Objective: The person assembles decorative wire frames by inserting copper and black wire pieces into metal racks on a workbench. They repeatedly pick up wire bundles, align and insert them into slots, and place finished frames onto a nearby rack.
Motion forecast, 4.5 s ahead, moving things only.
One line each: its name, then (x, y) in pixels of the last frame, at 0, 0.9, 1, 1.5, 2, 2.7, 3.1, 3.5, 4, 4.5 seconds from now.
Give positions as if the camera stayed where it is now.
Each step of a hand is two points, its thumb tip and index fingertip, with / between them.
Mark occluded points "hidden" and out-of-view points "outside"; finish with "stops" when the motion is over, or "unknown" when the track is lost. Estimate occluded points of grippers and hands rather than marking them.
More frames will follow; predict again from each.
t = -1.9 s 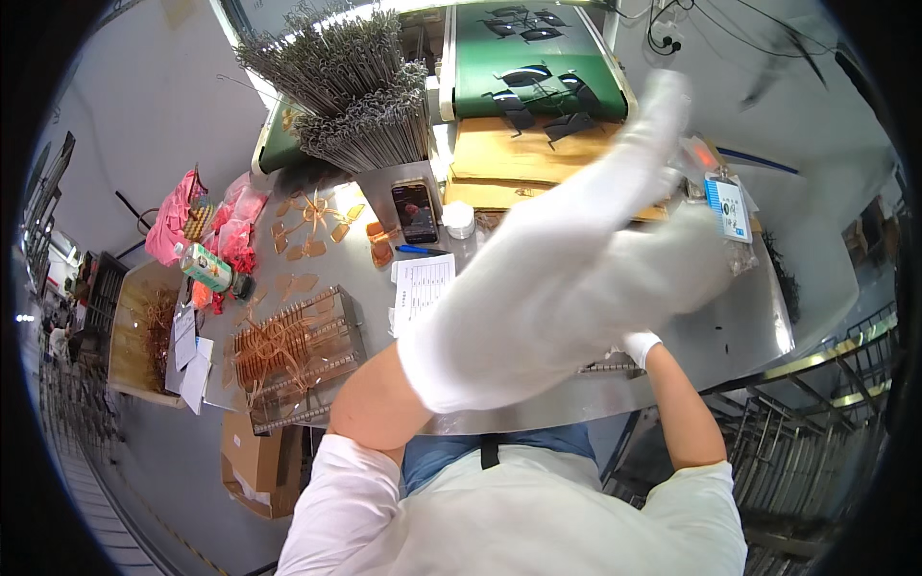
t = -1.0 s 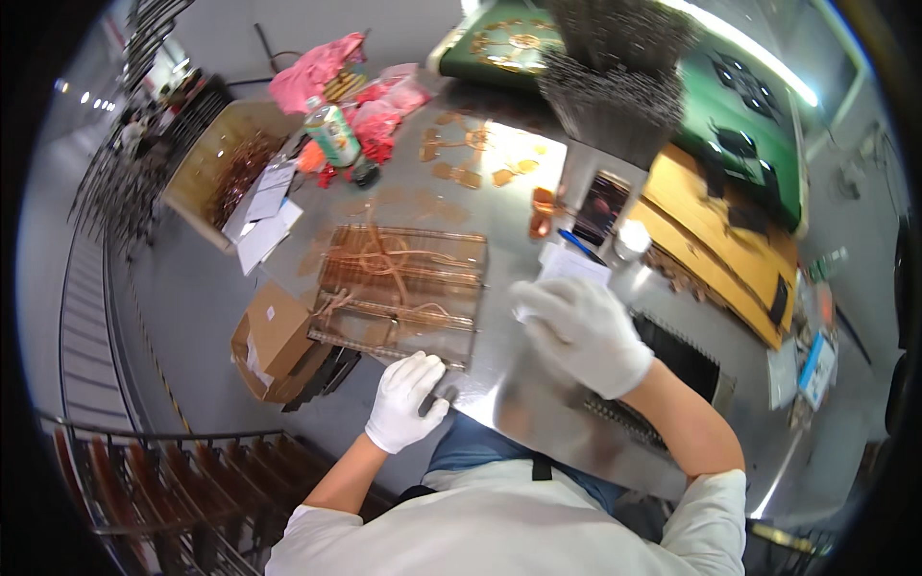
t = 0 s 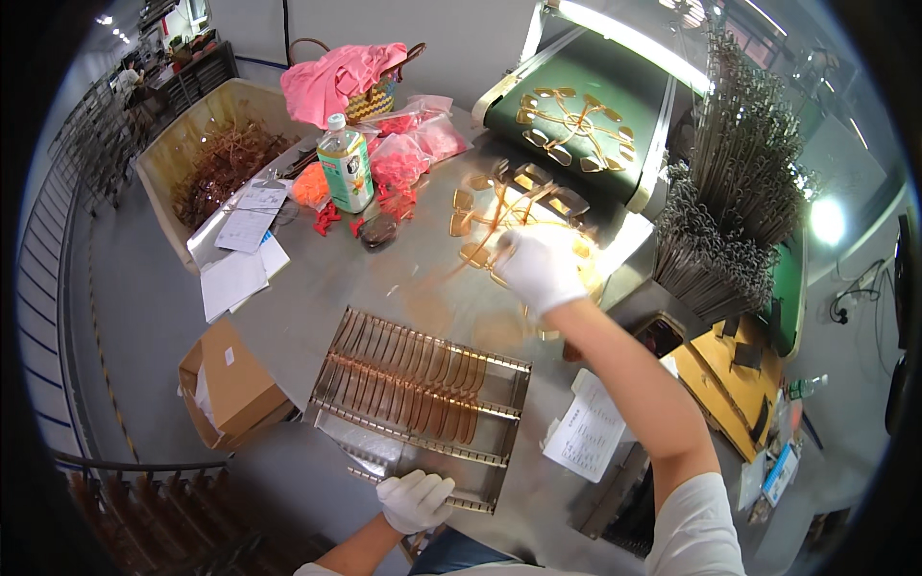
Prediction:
amber lens cluster on plastic sprue: (501, 245) (525, 234) (525, 230) (556, 481) (642, 548) (651, 570) (646, 543) (635, 517) (644, 490) (584, 387)
amber lens cluster on plastic sprue: (519, 213) (531, 237) (526, 233) hidden hidden hidden hidden hidden hidden hidden
left hand: (446, 495)/(449, 485) (445, 500)/(454, 489) (447, 503)/(457, 492) (517, 536)/(509, 409) (651, 568)/(680, 471) outside/(706, 496) outside/(708, 495) outside/(704, 443) (658, 541)/(681, 407) (686, 454)/(705, 315)
right hand: (506, 253)/(506, 243) (518, 250)/(543, 229) (519, 259)/(536, 240) (564, 530)/(588, 511) outside outside (659, 549)/(660, 542) (670, 524)/(671, 505) outside outside

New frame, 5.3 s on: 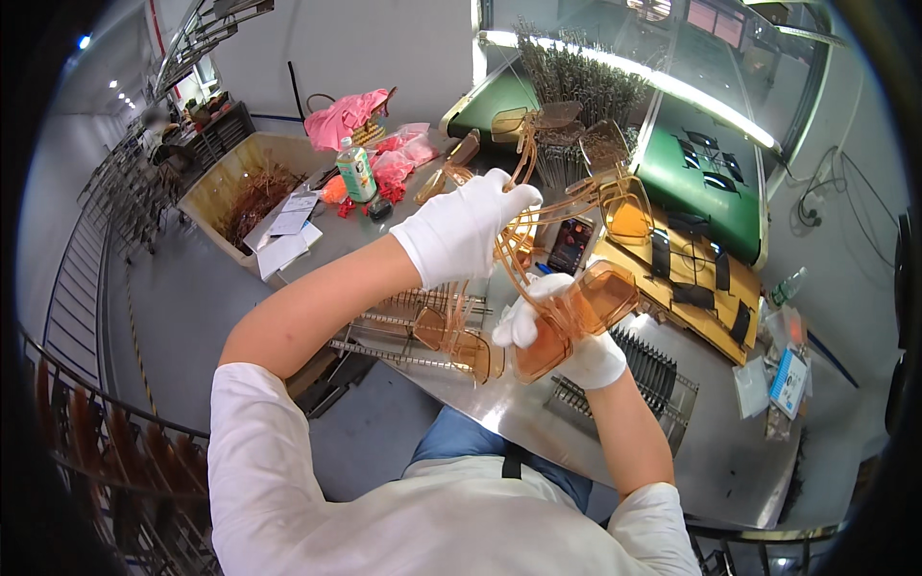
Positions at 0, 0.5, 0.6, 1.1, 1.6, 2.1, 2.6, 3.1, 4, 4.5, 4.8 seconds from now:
amber lens cluster on plastic sprue: (521, 223) (464, 234) (470, 267) (468, 321) (379, 260) hidden hidden hidden hidden hidden hidden
stack of amber lenses: (555, 334) (547, 457) (676, 307) (578, 325) (708, 302) (495, 360) (448, 346) (445, 324) (461, 292) (476, 296) (483, 296)
left hand: (493, 240)/(531, 201) (445, 252)/(478, 232) (452, 276)/(484, 268) (456, 331)/(478, 331) (349, 234)/(364, 221) (466, 391)/(485, 338) (461, 353)/(476, 349) (437, 322)/(474, 318) (404, 336)/(417, 330) (393, 335)/(404, 326) (383, 335)/(392, 324)
right hand: (569, 341)/(525, 294) (545, 428)/(524, 411) (642, 304)/(619, 291) (605, 302)/(535, 312) (652, 308)/(656, 273) (475, 372)/(498, 317) (479, 380)/(458, 320) (443, 362)/(429, 319) (453, 319)/(451, 289) (480, 324)/(470, 280) (484, 323)/(474, 282)

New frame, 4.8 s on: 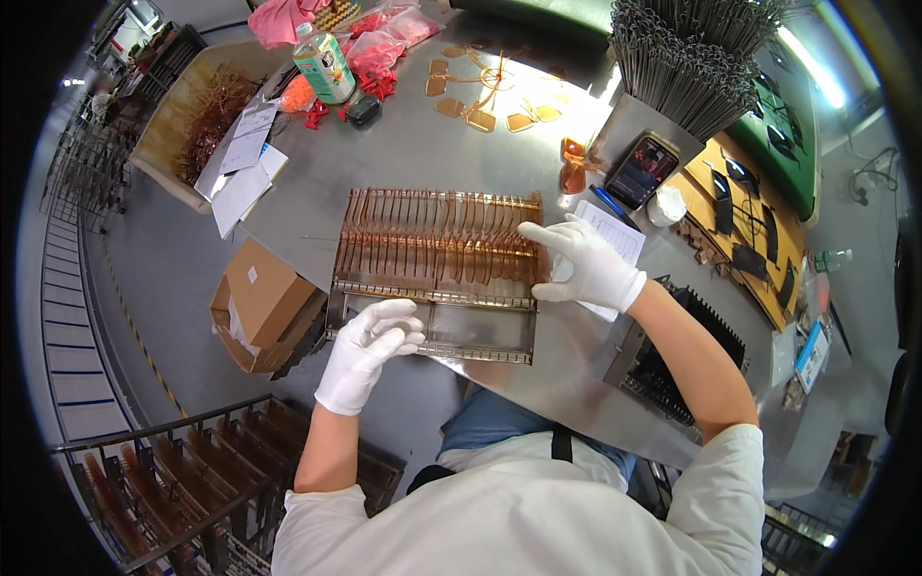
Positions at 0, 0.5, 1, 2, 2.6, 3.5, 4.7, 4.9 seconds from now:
amber lens cluster on plastic sprue: (494, 86) (494, 86) (494, 86) (494, 86) (494, 86) (489, 93) (496, 201) (496, 201)
thin metal rod: (403, 239) (403, 239) (376, 244) (420, 252) (437, 245) (437, 245) hidden hidden
left hand: (402, 333)/(409, 305) (374, 328)/(378, 303) (280, 262)/(280, 244) (324, 239)/(325, 240) (292, 261)/(300, 252) (430, 351)/(412, 328) (563, 390)/(582, 368) (589, 400)/(606, 343)
right hand: (538, 288)/(523, 228) (546, 285)/(536, 225) (501, 233)/(486, 198) (485, 254)/(471, 212) (504, 195)/(502, 157) (495, 97)/(501, 102) (609, 197)/(606, 194) (747, 243)/(749, 228)

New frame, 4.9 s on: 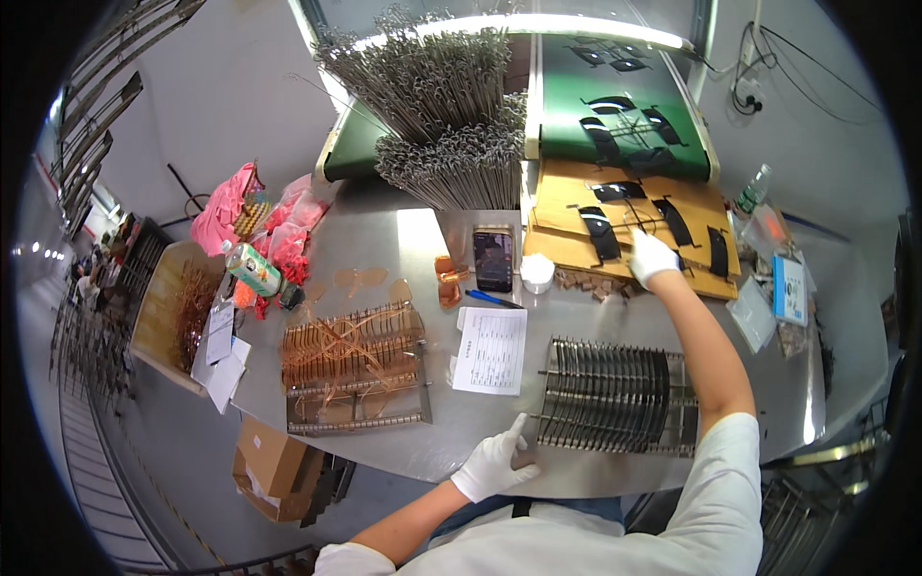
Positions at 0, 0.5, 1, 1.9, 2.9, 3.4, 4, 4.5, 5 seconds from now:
black visor lens cluster on sprue: (634, 223) (635, 237) (610, 418) (515, 398) (640, 457) (591, 473) (586, 422) (537, 477) (568, 490)
black visor lens: hidden hidden hidden hidden (685, 366) (669, 390) hidden hidden hidden
black visor lens: hidden hidden hidden hidden hidden hidden hidden (708, 388) (662, 393)
left hand: (534, 467)/(523, 415) (522, 448)/(519, 391) (624, 442)/(611, 330) (545, 441)/(496, 279) (629, 427)/(658, 401) (474, 473)/(584, 383) (586, 381)/(622, 393) (563, 479)/(582, 486) (485, 445)/(563, 461)
right hand: (635, 251)/(633, 235) (663, 293)/(656, 262) (680, 486)/(658, 469) (699, 384)/(688, 359) (651, 418)/(701, 328) (672, 387)/(652, 421) (665, 392)/(696, 333) (712, 380)/(693, 400) (661, 381)/(642, 393)

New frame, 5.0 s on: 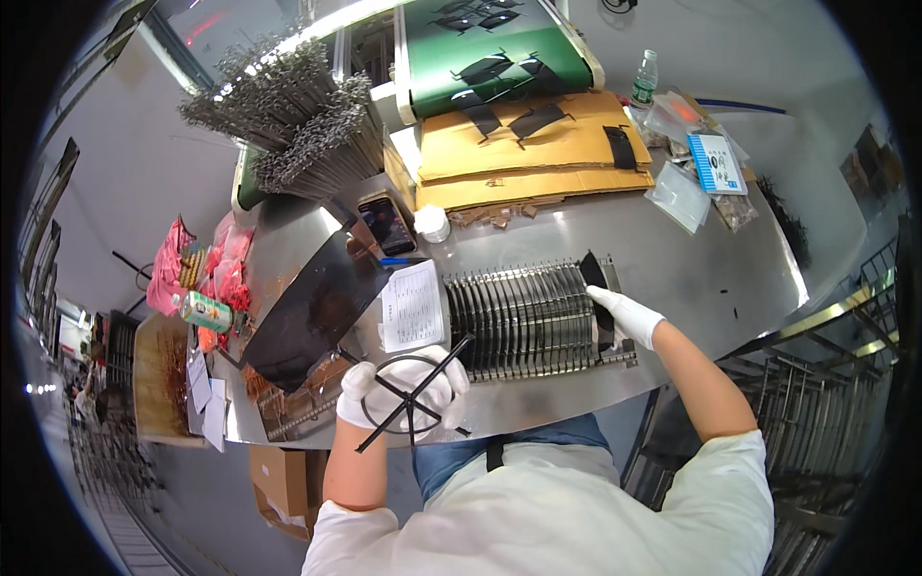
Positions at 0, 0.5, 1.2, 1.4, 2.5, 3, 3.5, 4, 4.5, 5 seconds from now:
black visor lens cluster on sprue: (408, 399) (490, 405) (742, 221) (820, 123) hidden hidden hidden hidden hidden hidden
black visor lens cluster on sprue: (509, 96) (509, 96) (509, 96) (509, 96) (535, 122) (534, 125) (537, 128) (535, 124) (529, 116) (531, 107)
left hand: (346, 373)/(465, 385) (499, 350)/(528, 411) (358, 281)/(359, 116) (551, 217)/(524, 125) (440, 417)/(435, 424) (441, 416)/(433, 428) (439, 416)/(431, 428) (436, 414)/(428, 428) (439, 413)/(431, 427) (441, 412)/(434, 420)
right hand: (590, 287)/(580, 305) (553, 329)/(528, 242) (611, 292)/(599, 318) (602, 297)/(602, 302) (579, 172)/(554, 126) (576, 173)/(565, 144) (578, 185)/(566, 157) (579, 186)/(562, 155) (570, 185)/(556, 151) (559, 186)/(549, 148)

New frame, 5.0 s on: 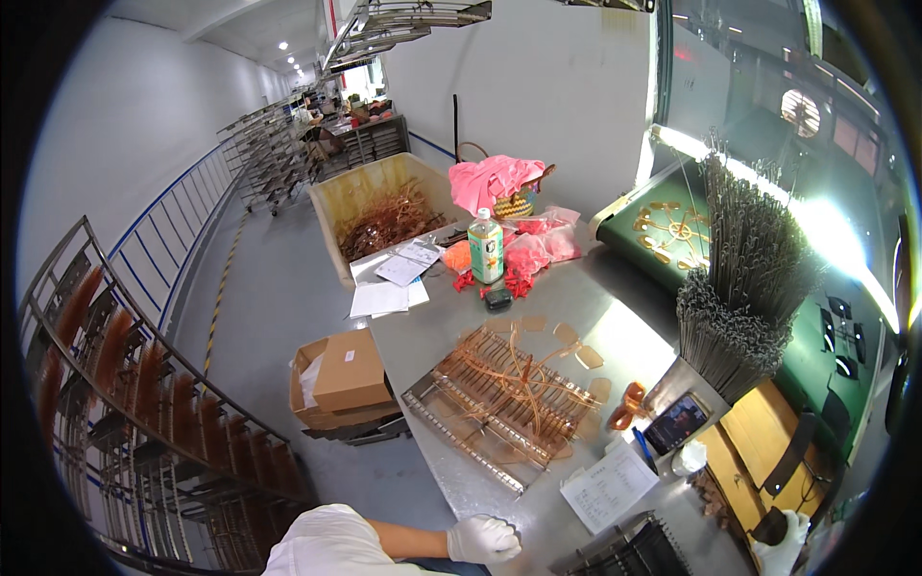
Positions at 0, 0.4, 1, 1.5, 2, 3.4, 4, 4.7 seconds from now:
black visor lens cluster on sprue: (814, 475) (798, 563) hidden (672, 530) (667, 558) outside outside hidden
left hand: (516, 548)/(506, 546) (550, 537)/(560, 528) outside outside/(746, 473) outside/(707, 473) outside/(689, 558) outside/(697, 547) outside
right hand: (755, 537)/(785, 510) outside outside outside outside outside outside outside

